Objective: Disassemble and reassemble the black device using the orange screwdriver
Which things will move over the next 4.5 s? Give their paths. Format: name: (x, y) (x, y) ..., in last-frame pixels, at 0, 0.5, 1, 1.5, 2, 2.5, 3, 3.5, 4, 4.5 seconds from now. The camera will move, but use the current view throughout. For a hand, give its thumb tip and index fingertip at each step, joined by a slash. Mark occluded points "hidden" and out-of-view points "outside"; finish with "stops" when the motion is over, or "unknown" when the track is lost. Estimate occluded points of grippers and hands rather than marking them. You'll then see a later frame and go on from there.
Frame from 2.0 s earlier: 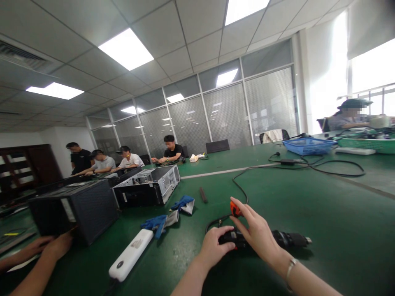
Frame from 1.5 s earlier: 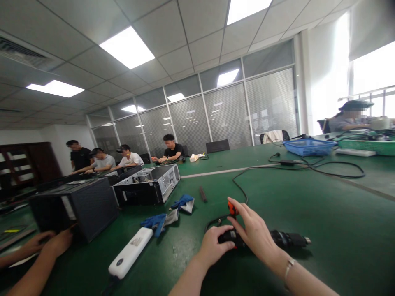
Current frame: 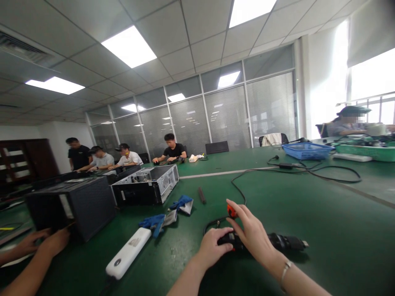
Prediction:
orange-handled screwdriver: (232, 214) (229, 213) (215, 221) (215, 220) (216, 221) (214, 221) (212, 221) (212, 225) (212, 222) (215, 222)
left hand: (233, 249)/(234, 231) (234, 249)/(232, 228) (233, 248)/(231, 239) stops
right hand: (232, 218)/(227, 201) (233, 215)/(225, 196) (224, 227)/(218, 210) (218, 224)/(210, 205) (220, 226)/(210, 207) stops

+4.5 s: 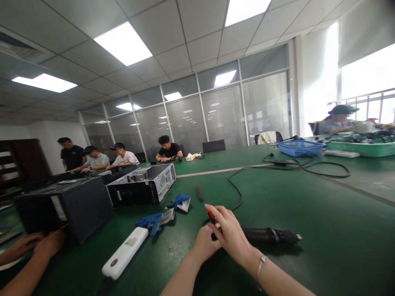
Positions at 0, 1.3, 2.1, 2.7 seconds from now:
orange-handled screwdriver: (212, 218) (255, 267) (254, 261) (254, 261)
black corded electric driver: (252, 235) (252, 233) (249, 236) (252, 223)
black casing half: hidden hidden (244, 233) (249, 221)
left hand: (224, 241)/(226, 237) (230, 242)/(226, 225) (231, 245)/(225, 224) (226, 236)/(220, 215)
right hand: (216, 222)/(206, 207) (264, 295)/(244, 276) (266, 243)/(257, 228) (271, 231)/(265, 222)

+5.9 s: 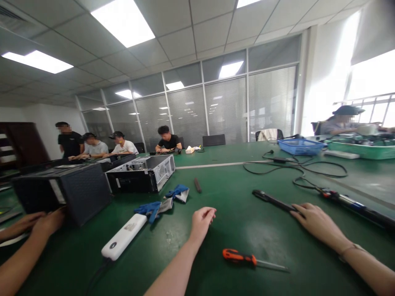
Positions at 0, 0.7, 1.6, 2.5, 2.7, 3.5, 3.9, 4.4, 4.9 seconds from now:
black corded electric driver: (359, 209) (359, 209) (370, 211) hidden hidden (248, 220) (247, 220) (245, 218) (241, 219)
black casing half: (275, 202) (245, 234) (245, 233) (248, 238) (247, 238) (246, 241) (246, 241) (244, 239) (239, 219)
left hand: (215, 210)/(218, 212) (230, 245)/(227, 227) (228, 244)/(229, 229) (233, 252)/(229, 232) (233, 251)/(229, 231) (232, 254)/(227, 233) (231, 254)/(227, 233) (230, 251)/(227, 232) (227, 229)/(223, 211)
right hand: (287, 211)/(286, 206) (263, 237)/(251, 229) (363, 210)/(383, 208) unknown

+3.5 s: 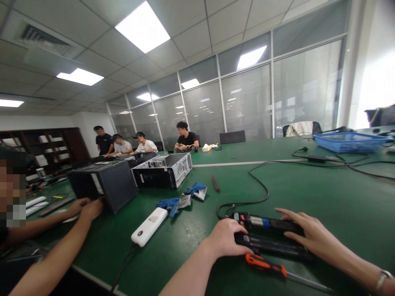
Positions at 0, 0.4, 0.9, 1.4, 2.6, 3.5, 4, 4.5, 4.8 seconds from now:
black corded electric driver: (275, 224) (274, 224) (271, 221) (268, 222) (263, 219) stops
black casing half: (273, 247) (273, 246) (271, 244) (264, 222) (260, 217) stops
left hand: (256, 257)/(250, 235) (255, 258)/(250, 235) (253, 254)/(250, 234) (250, 231)/(246, 212) (236, 218)/(240, 207) stops
right hand: (286, 229)/(276, 209) (287, 230)/(277, 210) (288, 228)/(278, 208) (285, 234)/(274, 215) (281, 227)/(273, 213) stops

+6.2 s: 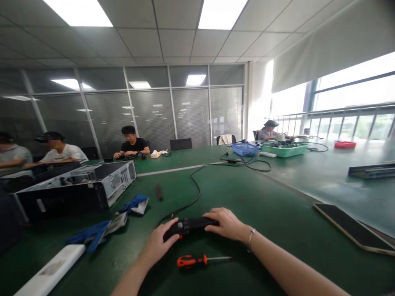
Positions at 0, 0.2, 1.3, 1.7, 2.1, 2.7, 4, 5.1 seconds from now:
orange-handled screwdriver: (200, 261) (200, 261) (210, 207) (198, 223) (195, 224) (190, 230) stops
black corded electric driver: (194, 224) (194, 225) (201, 230) (204, 232) (206, 231) (205, 231) (206, 231) (206, 235)
left hand: (177, 235)/(178, 221) (178, 236)/(180, 222) (180, 246)/(181, 227) (184, 248)/(185, 226) (184, 250)/(185, 228) (184, 250)/(184, 228) (185, 248)/(185, 227) (186, 252)/(185, 230)
right hand: (206, 228)/(203, 217) (205, 229)/(202, 217) (211, 213)/(216, 194) (201, 228)/(199, 213) (198, 230)/(194, 215) (193, 236)/(188, 219) (194, 234)/(191, 217) (195, 238)/(191, 219)

